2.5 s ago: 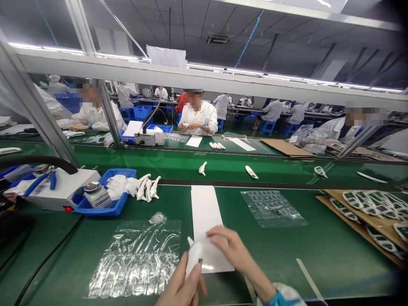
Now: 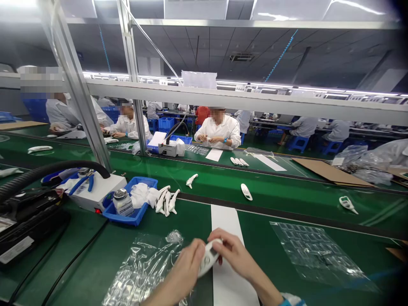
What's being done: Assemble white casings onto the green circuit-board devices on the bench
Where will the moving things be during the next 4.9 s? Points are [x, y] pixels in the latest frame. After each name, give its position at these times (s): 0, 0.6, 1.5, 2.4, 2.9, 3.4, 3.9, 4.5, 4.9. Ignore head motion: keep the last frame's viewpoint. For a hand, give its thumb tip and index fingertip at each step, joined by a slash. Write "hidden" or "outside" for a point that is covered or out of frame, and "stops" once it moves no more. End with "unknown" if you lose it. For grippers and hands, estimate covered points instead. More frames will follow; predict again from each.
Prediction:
white device body with green circuit board: [208, 258] [116, 189] stops
white front casing: [209, 258] [116, 189] stops
white device body with green circuit board: [191, 180] [183, 178] outside outside outside outside outside outside outside
white front casing: [246, 191] [236, 187] outside outside outside outside outside outside outside
left hand: [201, 243]/[206, 255] [189, 180]/[191, 176] outside/[185, 285] unknown
right hand: [213, 239]/[209, 241] [236, 191]/[240, 191] [183, 278]/[185, 278] [153, 243]/[150, 248] [128, 260]/[126, 270] [112, 285]/[112, 300] [124, 278]/[123, 294] [124, 285]/[127, 295] outside

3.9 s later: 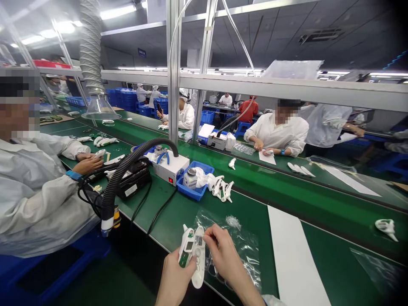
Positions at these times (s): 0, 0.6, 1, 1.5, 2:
white device body with green circuit board: [187, 248] [190, 250] [178, 257] [66, 288] [76, 277]
white front casing: [199, 257] [202, 260] [191, 266] [72, 270] [74, 270]
left hand: [195, 254]/[195, 258] [199, 258]/[198, 260] [193, 261]/[191, 262] [76, 266]/[96, 270] [87, 256]/[105, 266]
right hand: [207, 234]/[207, 244] [207, 239]/[210, 246] [192, 249]/[196, 248] [107, 239]/[101, 263] [110, 241]/[105, 266]

